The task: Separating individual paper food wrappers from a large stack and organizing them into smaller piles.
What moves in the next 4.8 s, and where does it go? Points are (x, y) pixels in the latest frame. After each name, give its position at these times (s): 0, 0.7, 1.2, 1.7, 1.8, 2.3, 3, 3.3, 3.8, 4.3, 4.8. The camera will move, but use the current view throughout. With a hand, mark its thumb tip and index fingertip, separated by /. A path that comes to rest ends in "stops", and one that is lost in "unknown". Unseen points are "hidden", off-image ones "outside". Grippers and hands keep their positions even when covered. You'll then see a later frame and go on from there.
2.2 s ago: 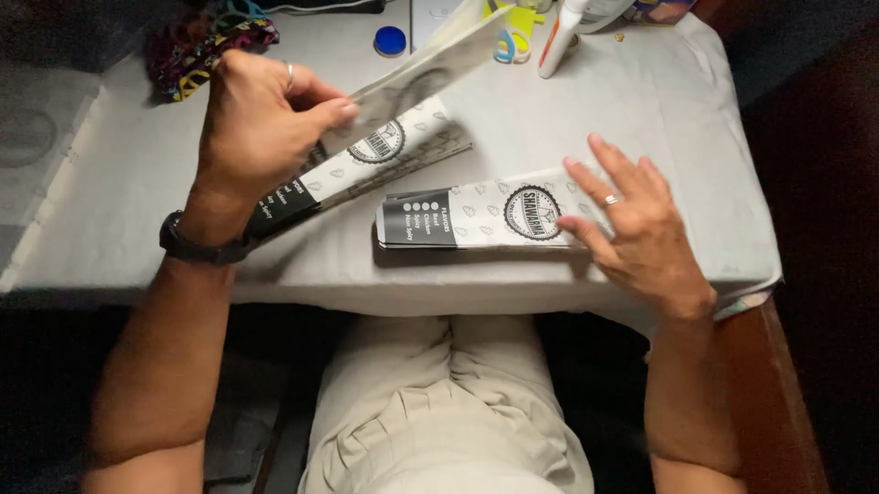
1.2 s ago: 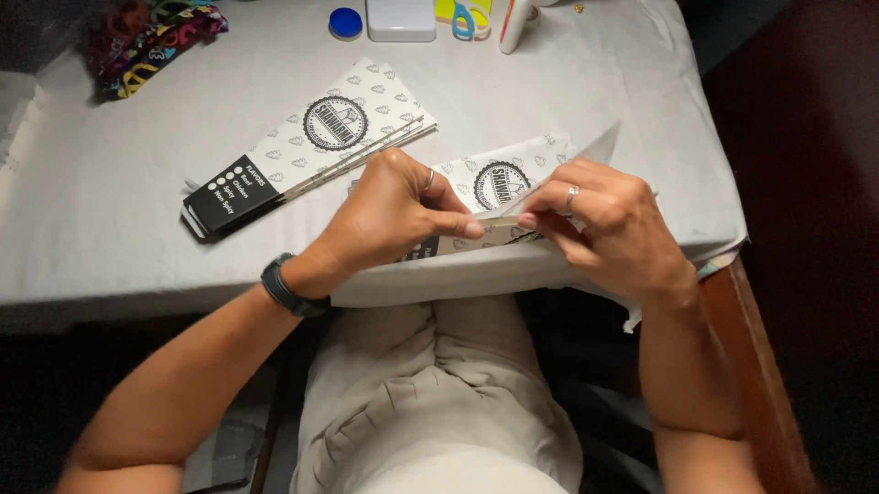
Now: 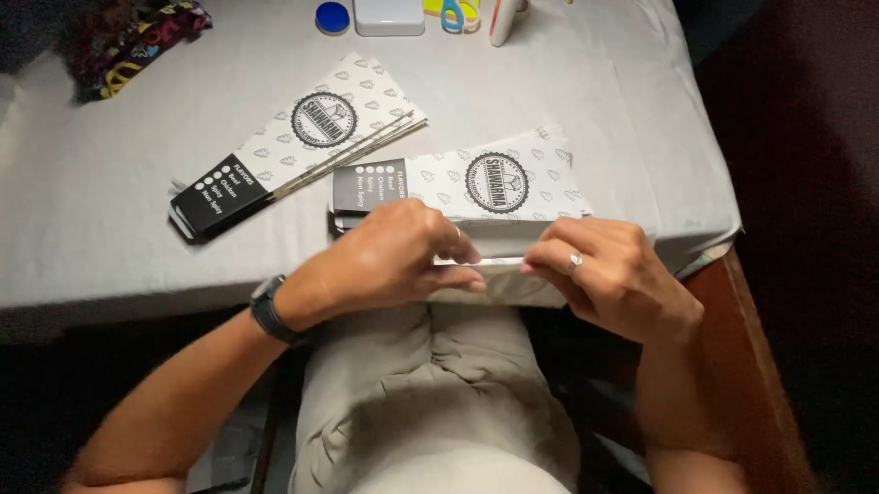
bunch of folded paper wrappers: (497, 277) (491, 281) (540, 369) (494, 264) (491, 263) (485, 278) (527, 315) (500, 266) (494, 288) (548, 332) (502, 289)
printed paper wrapper: hidden (493, 247) (472, 159) (462, 168) (462, 168) (462, 168) hidden hidden hidden hidden hidden
printed paper wrapper: hidden hidden hidden hidden hidden (497, 237) (463, 166) (456, 170) (456, 170) hidden hidden
printed paper wrapper: hidden hidden hidden hidden hidden hidden hidden hidden (500, 248) (461, 139) (463, 174)
left hand: (485, 282)/(470, 267) (492, 246)/(475, 239) (458, 134)/(431, 145) (473, 263)/(465, 262) (471, 256)/(467, 253) (487, 243)/(476, 232) (464, 195)/(436, 175) (475, 263)/(473, 258) (487, 269)/(477, 257) (406, 99)/(408, 116) (494, 242)/(444, 255)
right hand: (525, 260)/(527, 262) (520, 269)/(548, 267) (593, 390)/(588, 369) (521, 243)/(533, 251) (517, 240)/(528, 248) (522, 267)/(547, 264) (568, 287)/(566, 290) (518, 247)/(534, 255) (514, 265)/(532, 260) (642, 388)/(623, 389) (538, 264)/(545, 265)

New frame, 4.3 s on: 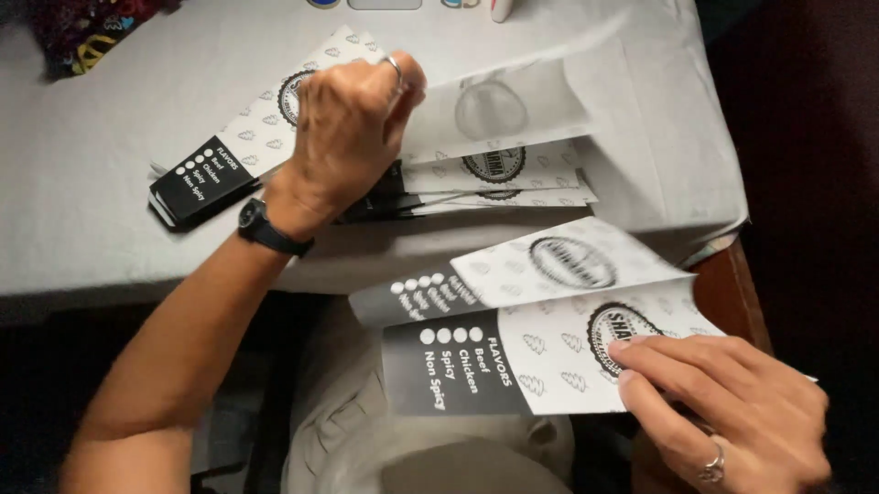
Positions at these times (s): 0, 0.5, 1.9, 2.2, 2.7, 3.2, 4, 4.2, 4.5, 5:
thick stack of printed paper wrappers: (460, 185) (460, 185) (460, 185) (460, 185) (441, 166) (441, 169) (437, 165) (456, 167) stops
bunch of folded paper wrappers: (549, 329) (501, 281) (640, 256) (514, 131) hidden hidden hidden hidden hidden hidden
bunch of folded paper wrappers: hidden hidden hidden hidden hidden hidden (283, 118) (283, 118) (286, 118) (331, 102)
printed paper wrapper: (460, 121) (462, 158) hidden hidden hidden hidden hidden hidden hidden hidden
left hand: (401, 76)/(403, 95) (493, 231)/(442, 243) (444, 185)/(431, 176) (301, 63)/(307, 59) (419, 232)/(422, 114) (430, 249)/(427, 118) (387, 167)/(386, 133) (312, 172)/(268, 95) (281, 145)/(254, 104) (306, 67)/(289, 50)
right hand: (649, 392)/(627, 391) (540, 256)/(547, 256) (737, 244)/(709, 220) (544, 144)/(537, 121) (525, 242)/(456, 116) (517, 237)/(471, 109) (531, 181)/(540, 120) (595, 163)/(581, 100) (592, 165)/(576, 112) (645, 153)/(659, 73)

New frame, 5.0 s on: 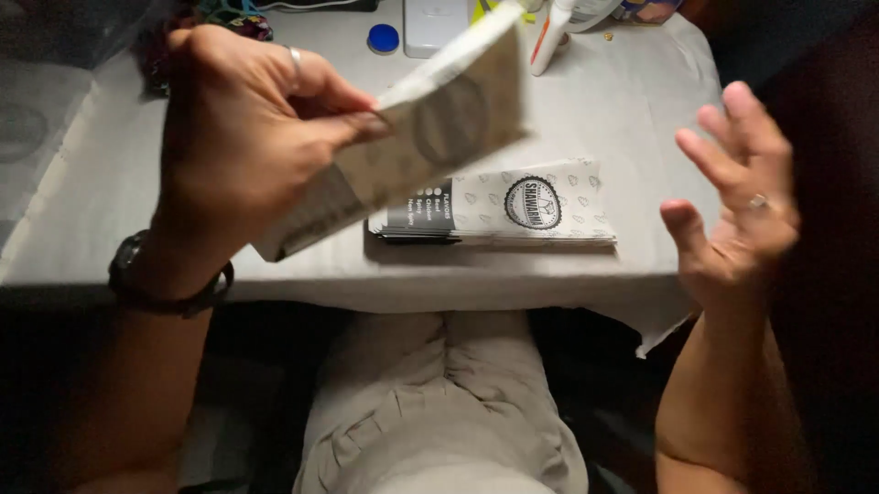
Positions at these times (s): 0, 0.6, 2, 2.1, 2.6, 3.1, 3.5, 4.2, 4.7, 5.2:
bunch of folded paper wrappers: (405, 144) (533, 265) (527, 295) (529, 300) (527, 297) (571, 369) (544, 323) (528, 305) (523, 312) (510, 349)
printed paper wrapper: hidden hidden hidden hidden (535, 264) (523, 170) (502, 187) (497, 191) (497, 191) hidden
left hand: (389, 115)/(378, 102) (520, 237)/(508, 223) (514, 302)/(504, 288) (506, 285)/(506, 281) (521, 292)/(514, 276) (492, 127)/(478, 127) (511, 220)/(490, 209) (507, 288)/(508, 283) (516, 301)/(508, 288) (489, 362)/(470, 367)
right hand: (673, 206)/(686, 139) (555, 264)/(574, 234) (557, 284)/(565, 287) (553, 278)/(562, 286) (548, 285)/(560, 278) (645, 404)/(633, 398) (595, 310)/(589, 317) (552, 288)/(546, 272) (547, 297)/(563, 294) (515, 270)/(516, 162)

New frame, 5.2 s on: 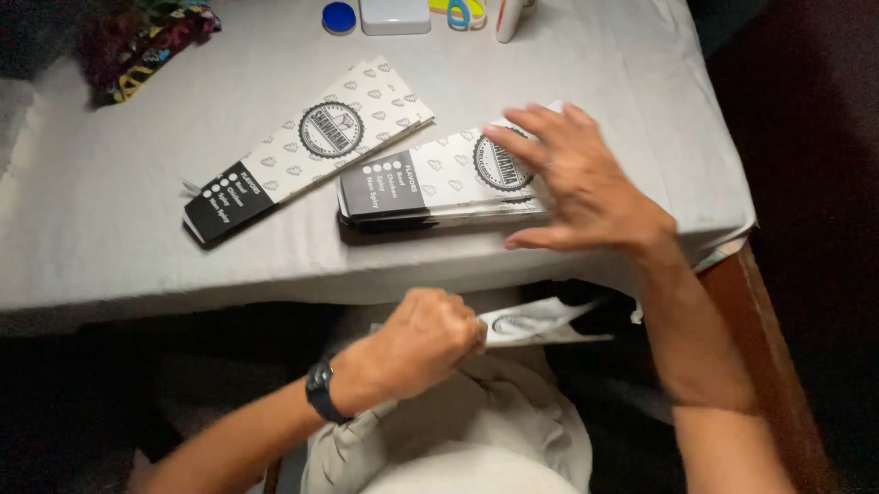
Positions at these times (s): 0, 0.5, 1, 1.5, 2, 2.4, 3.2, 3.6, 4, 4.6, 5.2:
thick stack of printed paper wrappers: (464, 185) (458, 185) (471, 183) (553, 104) (541, 69) stops
bunch of folded paper wrappers: (501, 327) (483, 348) (489, 343) (494, 335) (503, 297) (507, 250) (537, 321) (504, 269) (498, 263) (533, 311) (533, 356)
printed paper wrapper: hidden hidden hidden hidden hidden (515, 197) (488, 196) (476, 190) (476, 190) hidden hidden
printed paper wrapper: hidden hidden hidden hidden hidden hidden hidden hidden (494, 234) (489, 191) (478, 177)
left hand: (481, 341)/(462, 349) (470, 365)/(451, 366) (474, 359)/(460, 359) (478, 353)/(463, 353) (480, 308)/(465, 305) (507, 242)/(490, 231) (492, 231)/(460, 220) (489, 273)/(476, 269) (493, 263)/(484, 256) (479, 140)/(455, 145) (465, 170)/(452, 179)
right hand: (499, 247)/(490, 134) (485, 240)/(438, 142) (492, 237)/(463, 157) (552, 157)/(548, 73) (535, 107)/(556, 41) (522, 226)/(533, 202) (608, 316)/(589, 311) (523, 244)/(529, 250) (508, 252)/(511, 240) (600, 345)/(595, 346) (603, 381)/(581, 363)

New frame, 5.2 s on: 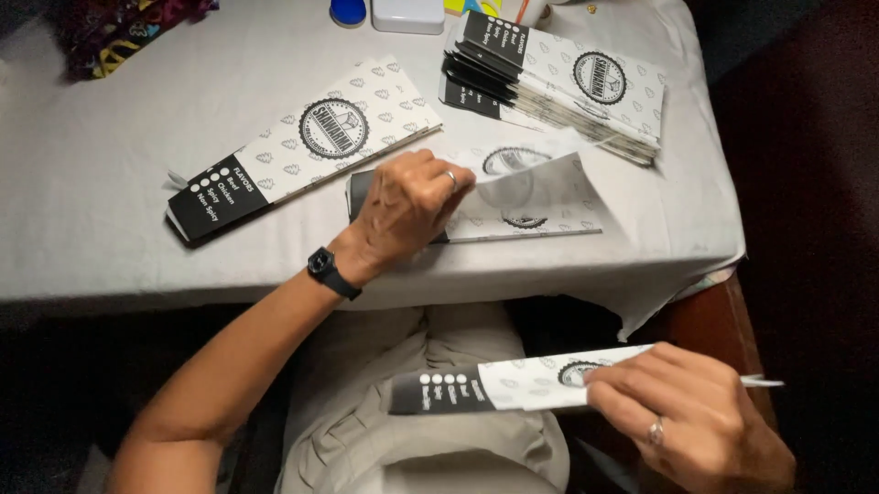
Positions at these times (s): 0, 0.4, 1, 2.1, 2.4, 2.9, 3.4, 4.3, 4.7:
bunch of folded paper wrappers: (543, 384) (518, 326) (502, 299) (512, 309) (520, 364) (538, 383) (512, 290) (514, 311) (516, 320)
printed paper wrapper: (488, 189) (480, 205) (480, 205) (480, 205) hidden hidden hidden hidden hidden
printed paper wrapper: hidden hidden hidden (519, 271) (493, 207) (482, 199) stops
left hand: (475, 181)/(459, 188) (489, 240)/(455, 229) (478, 294)/(471, 289) (500, 296)/(490, 281) (463, 160)/(463, 157) (464, 210)/(457, 209) (490, 291)/(486, 282) (503, 296)/(493, 281) (507, 288)/(498, 274)
right hand: (619, 417)/(591, 394) (571, 326)/(562, 328) (527, 298)/(514, 278) (543, 280)/(544, 295) (581, 436)/(575, 412) (589, 394)/(581, 387) (530, 279)/(551, 298) (544, 280)/(543, 302) (551, 285)/(545, 309)

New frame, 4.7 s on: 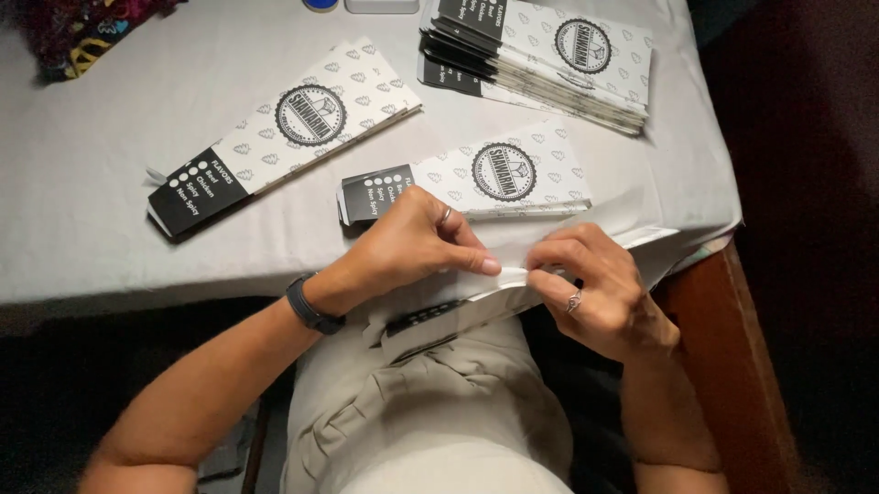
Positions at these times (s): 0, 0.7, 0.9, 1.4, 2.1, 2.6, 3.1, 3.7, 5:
bunch of folded paper wrappers: (505, 299) (552, 345) (545, 336) (511, 268) (534, 291) (501, 275) (496, 285) (549, 338) (495, 274)
printed paper wrapper: (511, 250) (471, 150) (472, 160) (463, 166) hidden hidden hidden hidden hidden
printed paper wrapper: hidden hidden hidden hidden hidden hidden (496, 246) (474, 133) (466, 170)
left hand: (496, 268)/(486, 255) (435, 117)/(425, 129) (444, 155)/(445, 167) (492, 276)/(474, 271) (432, 163)/(451, 169) (482, 273)/(474, 270) (488, 269)/(480, 256) (442, 100)/(428, 102) (477, 267)/(470, 256)
right hand: (538, 261)/(534, 286) (598, 418)/(609, 402) (598, 379)/(598, 364) (534, 271)/(538, 274) (577, 300)/(576, 304) (525, 245)/(528, 258) (515, 252)/(506, 248) (601, 404)/(605, 404) (517, 265)/(510, 247)

